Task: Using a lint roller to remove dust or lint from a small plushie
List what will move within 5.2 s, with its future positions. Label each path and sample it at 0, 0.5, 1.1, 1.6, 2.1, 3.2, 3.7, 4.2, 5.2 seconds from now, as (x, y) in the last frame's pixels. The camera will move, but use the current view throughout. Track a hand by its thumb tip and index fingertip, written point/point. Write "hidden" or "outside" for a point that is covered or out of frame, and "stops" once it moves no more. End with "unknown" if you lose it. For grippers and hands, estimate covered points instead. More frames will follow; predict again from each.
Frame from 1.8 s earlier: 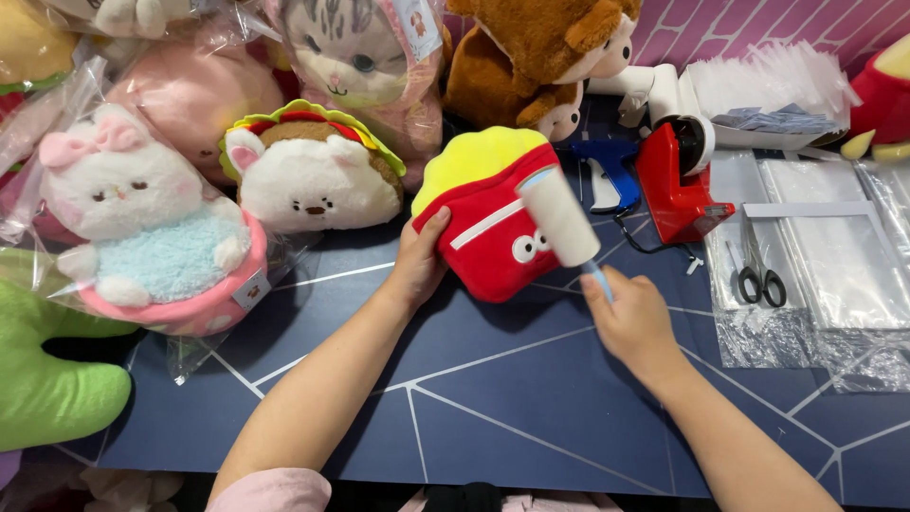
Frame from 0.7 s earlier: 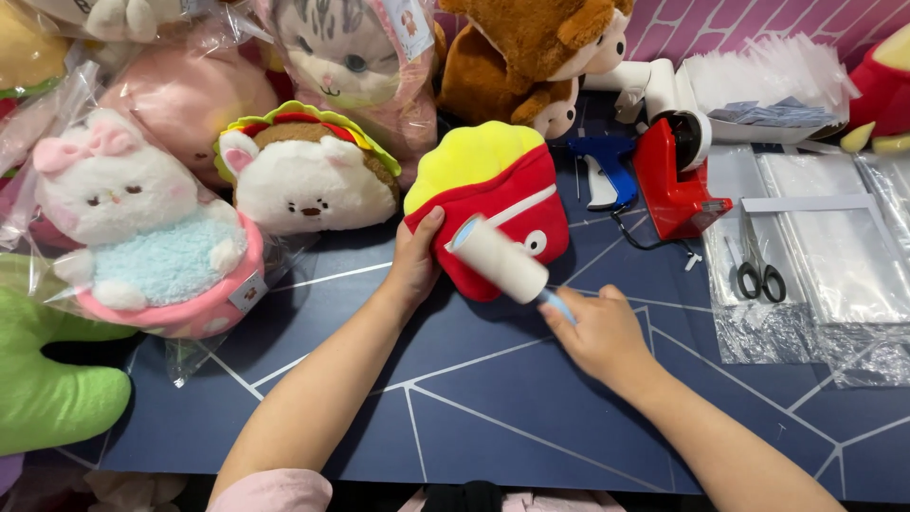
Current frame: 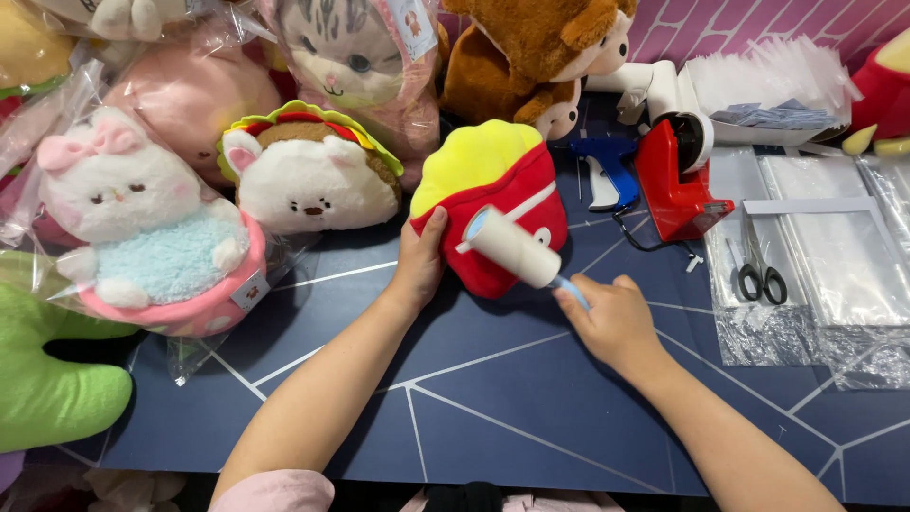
red and yellow french fries plushie: (489, 208) (490, 210) (498, 219) (496, 210) (489, 218) (487, 240) (486, 237) (488, 246) (489, 262)
white lint roller with blue handle: (513, 247) (519, 240) (575, 194) (586, 185) (592, 197) (569, 254) (549, 275) (569, 249) (589, 190)
left hand: (447, 194)/(453, 200) (447, 197)/(452, 201) (464, 215)/(461, 202) (463, 205)/(458, 194) (418, 190)/(454, 198) (383, 233)/(410, 239) (390, 244)/(415, 250) (395, 247)/(417, 254) (411, 248)/(429, 257)
right hand: (557, 292)/(579, 310) (557, 289)/(580, 309) (602, 253)/(617, 286) (610, 245)/(623, 283) (602, 262)/(611, 296) (594, 298)/(598, 303) (581, 308)/(583, 321) (594, 295)/(598, 301) (609, 256)/(615, 291)

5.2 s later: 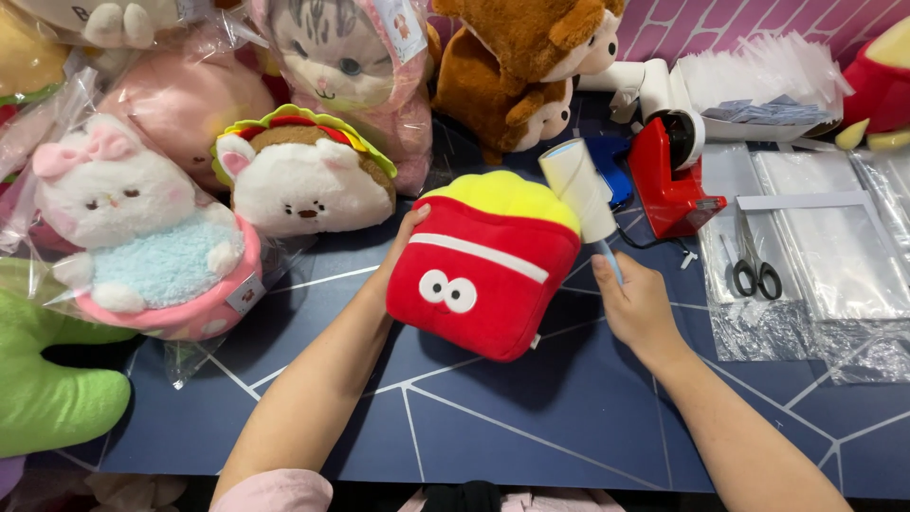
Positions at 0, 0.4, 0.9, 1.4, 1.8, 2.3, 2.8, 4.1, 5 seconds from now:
red and yellow french fries plushie: (482, 265) (483, 261) (483, 269) (485, 213) (480, 199) (478, 205) (480, 189) (488, 206) (490, 223)
white lint roller with blue handle: (579, 192) (591, 196) (589, 200) (610, 166) (493, 246) (531, 211) (483, 250) (558, 185) (504, 241)
left hand: (404, 252)/(423, 261) (434, 212)/(456, 228) (442, 217)/(461, 235) (422, 197)/(434, 197) (432, 201)/(422, 179) (426, 199)/(445, 188) (425, 194)/(449, 184) (427, 201)/(452, 196) (428, 198)/(463, 204)
right hand: (600, 257)/(607, 292) (600, 260)/(602, 294) (597, 264)/(597, 287) (631, 239)/(638, 223) (543, 302)/(539, 280) (568, 277)/(568, 256) (543, 297)/(536, 276) (595, 247)/(596, 232) (555, 298)/(553, 278)

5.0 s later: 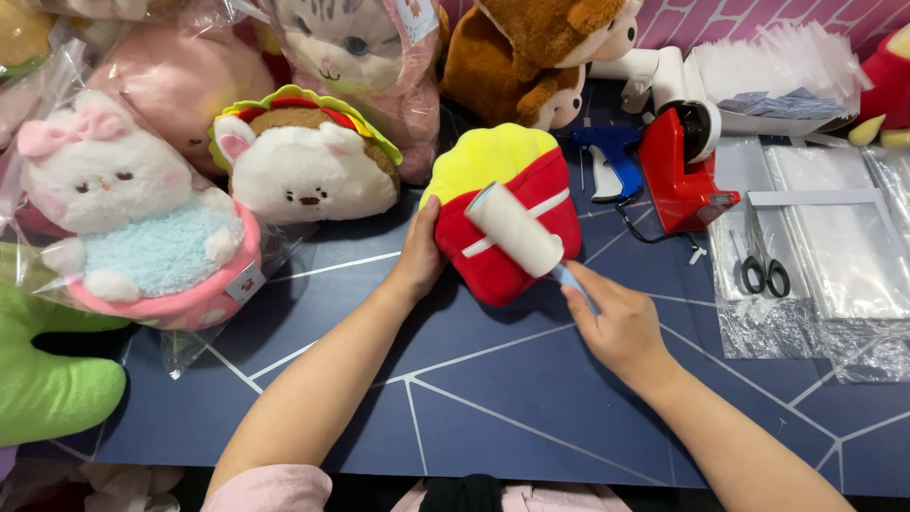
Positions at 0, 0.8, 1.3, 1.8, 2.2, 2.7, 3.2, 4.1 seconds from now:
red and yellow french fries plushie: (502, 212) (517, 222) (525, 228) (528, 226) (532, 222) (526, 220) (526, 223) (511, 207)
white lint roller with blue handle: (515, 230) (589, 168) (578, 176) (556, 197) (516, 243) (544, 224) (597, 171) (507, 250)
left hand: (439, 185)/(474, 192) (453, 212)/(477, 195) (475, 230)/(493, 200) (475, 232)/(495, 208) (470, 229)/(493, 208) (461, 217)/(485, 208) (463, 215)/(485, 201) (448, 203)/(469, 179)
right hand: (565, 290)/(564, 270) (624, 239)/(622, 223) (619, 247)/(618, 226) (605, 262)/(604, 239) (573, 293)/(570, 269) (605, 277)/(598, 263) (636, 235)/(631, 233) (565, 290)/(562, 279)

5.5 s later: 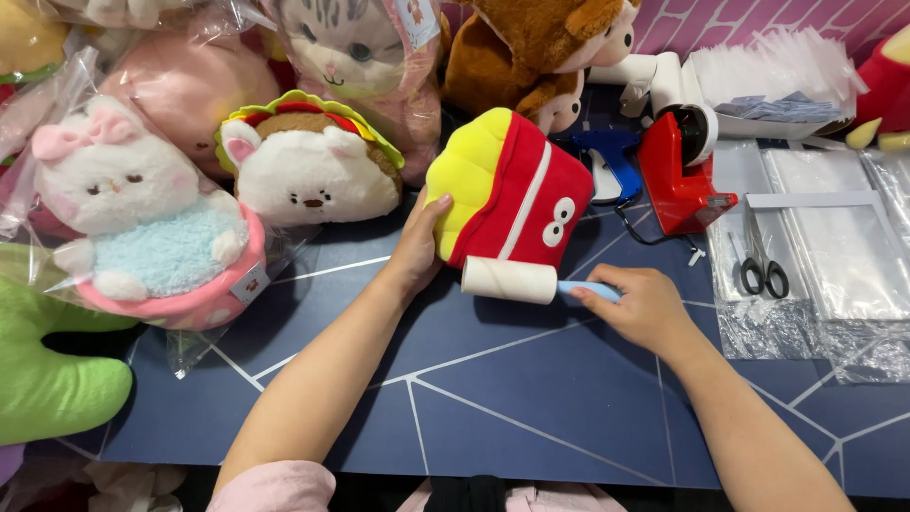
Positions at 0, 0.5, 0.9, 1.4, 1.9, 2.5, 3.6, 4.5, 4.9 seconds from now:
red and yellow french fries plushie: (508, 193) (505, 226) (505, 213) (508, 219) (515, 233) (507, 237) (490, 288) (491, 297) (494, 298)
white lint roller with blue handle: (509, 280) (592, 188) (495, 303) (510, 261) (524, 256) (554, 207) (555, 215) (528, 252) (530, 252)
left hand: (452, 193)/(453, 168) (443, 198)/(457, 196) (454, 190)/(463, 197) (461, 188)/(467, 198) (476, 200)/(473, 171) (468, 209)/(470, 164) (462, 231)/(486, 207) (466, 233)/(491, 210) (470, 235)/(498, 210)
right hand: (572, 290)/(592, 297) (632, 242)/(637, 273) (563, 302)/(582, 314) (571, 283)/(586, 302) (585, 278)/(600, 293) (605, 254)/(612, 273) (605, 261)/(624, 288) (591, 289)/(611, 307) (592, 292)/(612, 304)

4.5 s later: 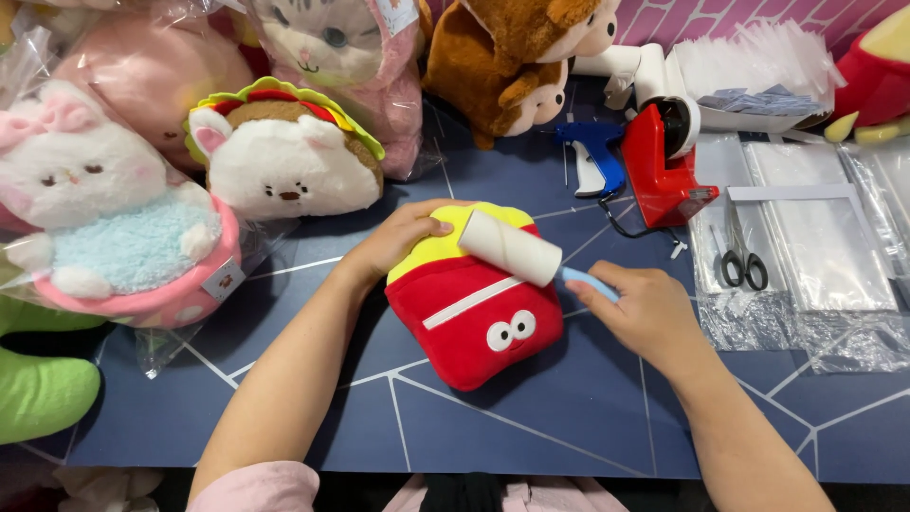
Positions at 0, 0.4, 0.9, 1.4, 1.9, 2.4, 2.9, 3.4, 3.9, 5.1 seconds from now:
red and yellow french fries plushie: (475, 293) (477, 294) (483, 254) (482, 228) stops
white lint roller with blue handle: (512, 247) (513, 247) (531, 247) (512, 257) (543, 205) (547, 201) (551, 203) (523, 225) (487, 276) (510, 238)
left hand: (449, 228)/(474, 204) (452, 230)/(481, 205) (426, 197)/(449, 166) (431, 208)/(433, 152) (424, 206)/(433, 158) (420, 205)/(434, 164) (421, 203)/(437, 162) (418, 205)/(435, 166) (420, 203)/(434, 162) (439, 205)/(439, 166)
right hand: (574, 284)/(594, 302) (575, 287)/(595, 299) (590, 284)/(591, 297) (574, 287)/(588, 309) (583, 262)/(598, 291) (583, 256)/(600, 282) (590, 263)/(583, 266) (576, 274)/(573, 271) (540, 308)/(552, 322) (552, 283)/(567, 299)

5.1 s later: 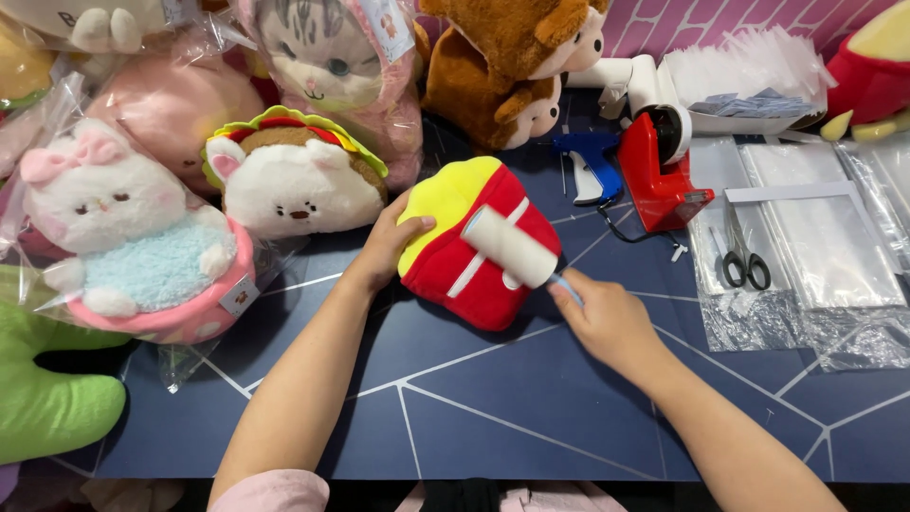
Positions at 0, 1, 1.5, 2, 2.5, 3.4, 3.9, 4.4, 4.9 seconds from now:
red and yellow french fries plushie: (479, 243) (478, 257) (478, 253) (477, 260) (482, 258) (479, 268) (480, 267) (477, 262) (471, 260)
white lint roller with blue handle: (510, 246) (552, 216) (517, 240) (548, 204) (502, 257) (548, 214) (541, 213) (539, 208) (521, 226)
right hand: (554, 288)/(569, 304) (576, 257)/(587, 289) (555, 282)/(567, 300) (577, 248)/(591, 279) (545, 294)/(564, 311) (574, 262)/(589, 288) (570, 260)/(587, 282) (567, 252)/(586, 277) (555, 273)/(572, 286)

